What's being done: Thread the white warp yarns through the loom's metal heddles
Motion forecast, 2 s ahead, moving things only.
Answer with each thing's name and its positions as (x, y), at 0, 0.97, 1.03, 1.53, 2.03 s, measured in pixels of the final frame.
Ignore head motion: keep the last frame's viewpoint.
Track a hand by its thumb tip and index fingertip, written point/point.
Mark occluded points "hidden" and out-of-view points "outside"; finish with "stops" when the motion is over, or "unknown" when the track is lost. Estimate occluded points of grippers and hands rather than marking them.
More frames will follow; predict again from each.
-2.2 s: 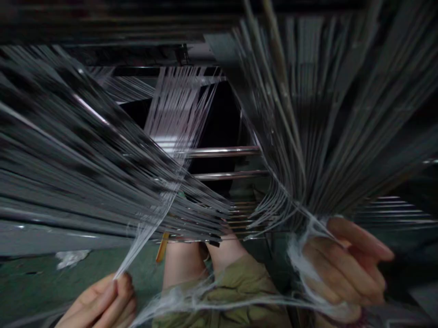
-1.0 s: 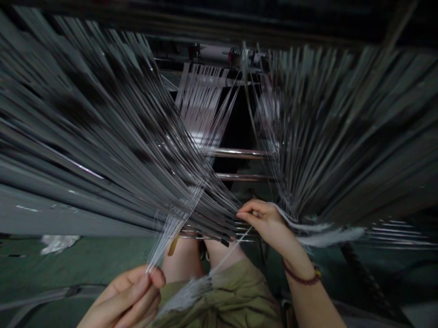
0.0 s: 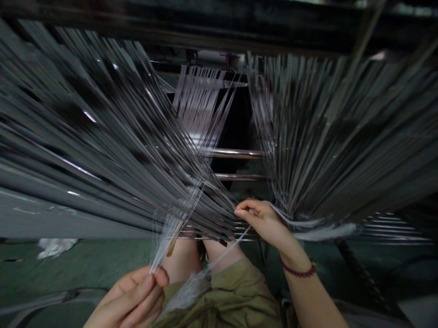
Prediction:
twisted bunch of white yarn ends: (262, 220) (258, 217) (258, 217) (256, 217) (253, 215)

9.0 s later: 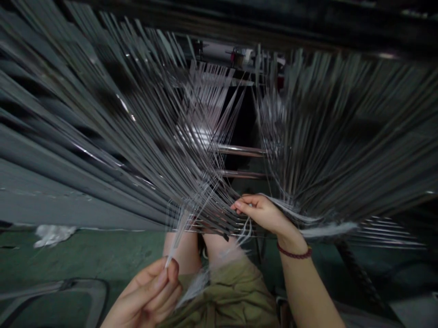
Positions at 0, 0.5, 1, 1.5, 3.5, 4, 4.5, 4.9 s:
bundle of fine white warp yarns: (179, 233) (180, 233) (189, 247) (199, 244) hidden hidden (179, 238) (181, 240)
twisted bunch of white yarn ends: (250, 222) (251, 225) (252, 232) (265, 253) (253, 246) (246, 234) (247, 230) (246, 227)
left hand: (168, 268)/(173, 283) (169, 268)/(173, 283) (181, 278)/(201, 258) (197, 283)/(208, 272) unknown
right hand: (235, 203)/(231, 211) (237, 211)/(238, 212) (249, 206)/(243, 203) (261, 221)/(256, 233) (273, 253)/(260, 257) (233, 207)/(232, 210) (233, 207)/(232, 207) (230, 203)/(231, 208)

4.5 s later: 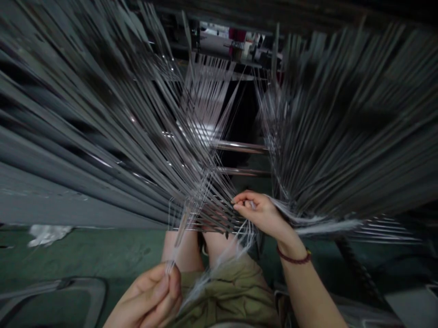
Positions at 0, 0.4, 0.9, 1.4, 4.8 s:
bundle of fine white warp yarns: (181, 237) (182, 239) (182, 239) (192, 247) hidden
twisted bunch of white yarn ends: (249, 228) (248, 225) (248, 228) (251, 233) (243, 236)
left hand: (173, 273)/(175, 297) (173, 275)/(178, 298) (176, 275)/(180, 298) (183, 278)/(199, 266) unknown
right hand: (234, 205)/(233, 205) (232, 202)/(232, 206) (236, 201)/(236, 207) (244, 203)/(250, 214) (224, 207)/(220, 209)

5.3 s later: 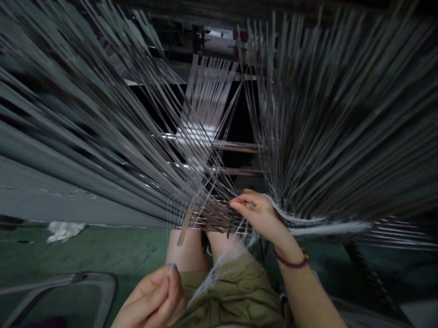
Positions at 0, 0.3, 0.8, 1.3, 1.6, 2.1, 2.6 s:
bundle of fine white warp yarns: hidden hidden (197, 257) (207, 251) (211, 258) (211, 268) (188, 261)
twisted bunch of white yarn ends: (248, 232) (249, 233) (258, 233) (265, 245) (257, 250) (262, 259) (271, 251)
right hand: (232, 202)/(232, 209) (230, 204)/(237, 211) (255, 200)/(250, 201) (258, 209)/(256, 221) (254, 214)/(252, 225) (258, 216)/(258, 229) (263, 214)/(271, 228)

